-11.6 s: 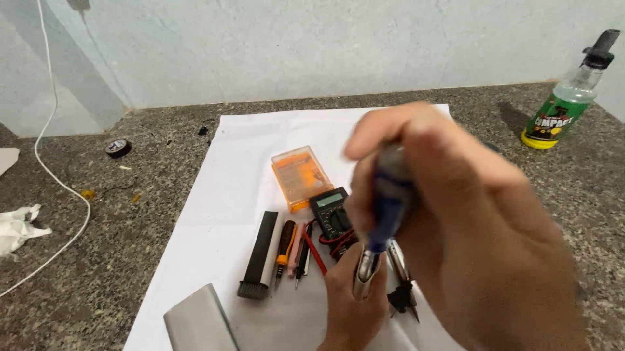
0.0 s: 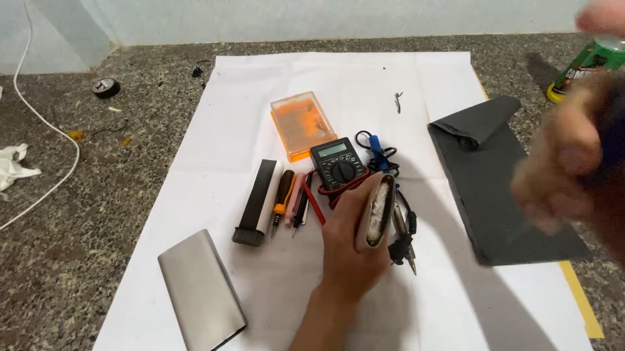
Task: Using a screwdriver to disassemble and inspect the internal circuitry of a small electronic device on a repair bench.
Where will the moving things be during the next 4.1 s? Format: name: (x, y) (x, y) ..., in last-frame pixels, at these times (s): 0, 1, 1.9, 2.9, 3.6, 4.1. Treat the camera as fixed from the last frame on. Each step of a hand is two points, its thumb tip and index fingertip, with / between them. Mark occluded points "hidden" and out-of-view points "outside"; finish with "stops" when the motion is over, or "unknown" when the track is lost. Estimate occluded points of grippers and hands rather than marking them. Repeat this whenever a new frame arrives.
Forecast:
blue-handled screwdriver: (607, 171) outside (568, 54) (430, 94) (438, 65) (443, 98)
slim power bank with exposed white end: (377, 213) (381, 197) (388, 227) (378, 224) stops
left hand: (382, 215)/(379, 176) (415, 179)/(403, 163) (422, 226)/(407, 190) (412, 227)/(396, 208) (399, 241)/(396, 210) (401, 236)/(397, 208)
right hand: outside/(586, 154) outside outside/(574, 38) outside/(440, 12) outside/(437, 32) outside/(449, 18)

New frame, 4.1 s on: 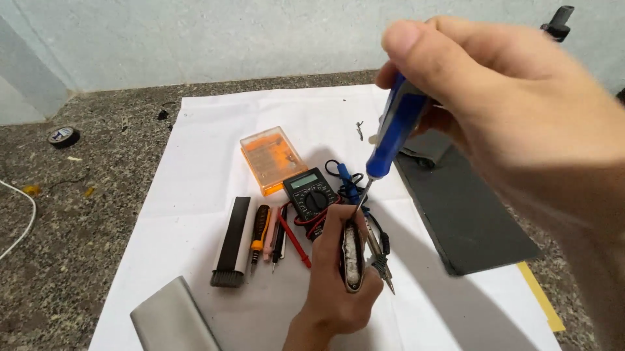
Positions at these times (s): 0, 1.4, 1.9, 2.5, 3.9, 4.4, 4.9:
blue-handled screwdriver: (387, 148) (349, 165) (354, 146) (367, 138) (375, 156) (378, 156) (368, 153)
right hand: (398, 30)/(381, 87) (323, 52)/(350, 105) (343, 9)/(334, 97) (394, 28)/(357, 58) (389, 39)/(380, 76) (614, 34)/(573, 69) (403, 49)/(366, 81)

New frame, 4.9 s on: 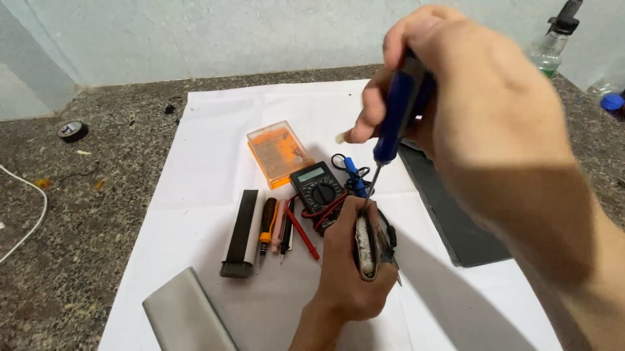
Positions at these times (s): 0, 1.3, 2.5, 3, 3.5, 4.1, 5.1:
blue-handled screwdriver: (390, 138) (397, 143) (384, 132) (372, 145) (379, 140) (510, 178) (556, 234)
left hand: (387, 261)/(376, 236) (387, 262)/(376, 237) (382, 260)/(375, 230) (383, 262)/(375, 214) (385, 262)/(374, 221) (376, 255)/(371, 233) (372, 262)/(368, 242)
right hand: (428, 33)/(389, 67) (414, 36)/(380, 56) (419, 17)/(409, 45) (352, 38)/(342, 73) (395, 31)/(341, 75) (501, 87)/(532, 126) (566, 148)/(584, 217)

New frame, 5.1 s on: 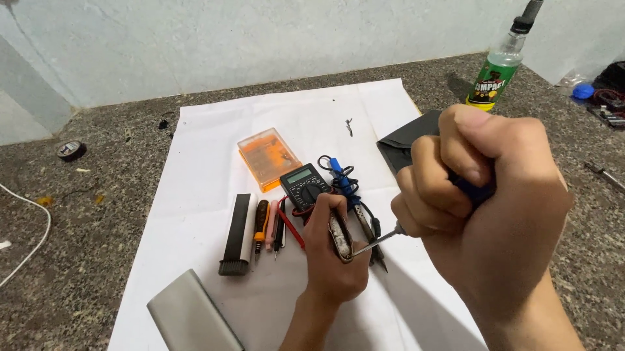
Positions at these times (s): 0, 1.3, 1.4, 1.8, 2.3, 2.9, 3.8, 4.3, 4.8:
blue-handled screwdriver: (464, 192) (356, 178) (355, 189) (417, 190) (437, 186) (394, 178) (406, 183) (392, 180) (380, 191)
slim power bank with exposed white end: (340, 236) (339, 237) (346, 242) (349, 236) (356, 245) (353, 263) (351, 274) (350, 279) (351, 272)
left hand: (352, 244)/(346, 225) (364, 226)/(353, 225) (365, 228)/(359, 228) (366, 230)/(359, 224) (376, 229)/(377, 203) (362, 236)/(379, 238) (363, 245)/(380, 228) (359, 245)/(375, 263) (358, 233)/(375, 259)
right hand: (462, 127)/(482, 178) (363, 86)/(345, 145) (352, 105)/(341, 162) (423, 122)/(418, 176) (449, 119)/(423, 181) (402, 91)/(385, 138) (414, 110)/(389, 155) (403, 94)/(377, 148) (363, 93)/(368, 149)

